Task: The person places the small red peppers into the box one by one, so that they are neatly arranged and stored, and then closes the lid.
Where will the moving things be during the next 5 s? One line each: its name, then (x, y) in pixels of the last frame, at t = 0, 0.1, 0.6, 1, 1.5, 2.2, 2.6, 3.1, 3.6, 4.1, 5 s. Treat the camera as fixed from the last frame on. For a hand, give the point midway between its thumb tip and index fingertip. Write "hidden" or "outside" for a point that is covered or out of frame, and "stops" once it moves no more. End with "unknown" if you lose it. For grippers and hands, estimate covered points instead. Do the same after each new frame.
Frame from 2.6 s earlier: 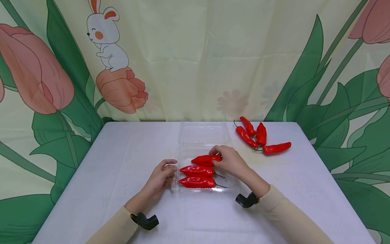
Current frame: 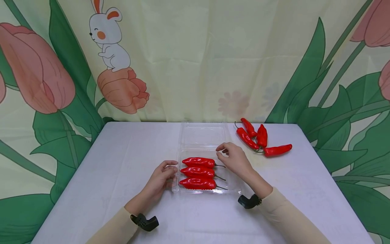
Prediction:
plump red pepper: (277, 150) (277, 150) (277, 150) (277, 150) (277, 150) (279, 148) (276, 144) (274, 144) (275, 144) (274, 141) (259, 141)
right hand: (219, 154) (220, 154) (228, 149) (242, 150) (262, 150) (268, 152) (271, 151) (278, 152) (283, 150) (284, 147) (268, 145)

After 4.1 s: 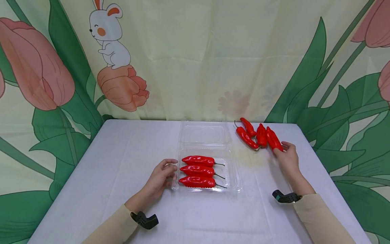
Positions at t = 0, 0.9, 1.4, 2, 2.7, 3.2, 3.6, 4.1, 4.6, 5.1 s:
plump red pepper: (274, 140) (258, 140) (243, 145) (225, 155) (217, 163) (208, 172) (204, 176) (200, 180) stops
right hand: (283, 146) (267, 144) (254, 149) (238, 156) (229, 164) (221, 172) (217, 176) (212, 181) (207, 181) (214, 172)

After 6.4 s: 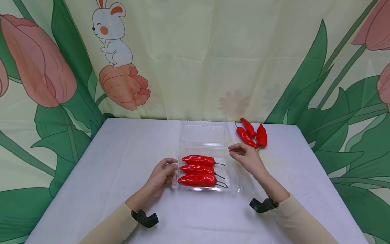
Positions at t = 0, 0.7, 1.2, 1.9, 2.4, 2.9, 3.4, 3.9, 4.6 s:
long red pepper: (246, 138) (246, 138) (246, 138) (244, 136) (244, 136) (245, 147) (248, 151) stops
right hand: (232, 151) (240, 145) (245, 139) (244, 132) (243, 130) (241, 136) (243, 141) (248, 141) (252, 138)

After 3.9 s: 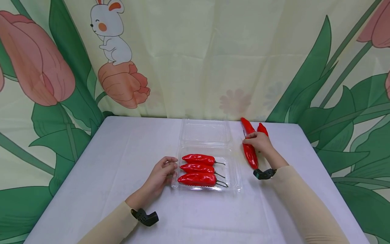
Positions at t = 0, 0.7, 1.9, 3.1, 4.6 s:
long red pepper: (250, 154) (249, 152) (248, 140) (227, 150) (203, 165)
right hand: (248, 140) (253, 137) (264, 129) (241, 142) (217, 158)

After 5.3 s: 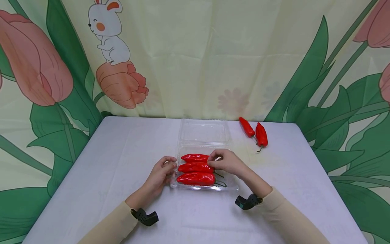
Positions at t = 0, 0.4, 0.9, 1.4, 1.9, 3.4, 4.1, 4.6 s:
right hand: (210, 164) (211, 159) (213, 156) (218, 151) (225, 141) (254, 131) (252, 134) (250, 137)

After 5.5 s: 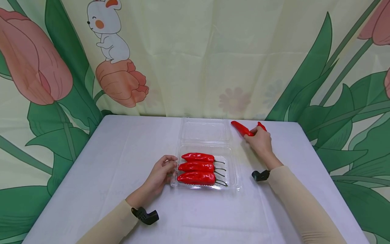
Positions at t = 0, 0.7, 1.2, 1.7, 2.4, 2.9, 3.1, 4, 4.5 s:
slim red pepper: (241, 129) (242, 125) (234, 124) (222, 132) (209, 144) (202, 152) (199, 155) (196, 157) (196, 157)
right hand: (252, 135) (253, 131) (245, 130) (236, 135) (226, 143) (218, 149) (216, 152) (211, 153) (214, 150)

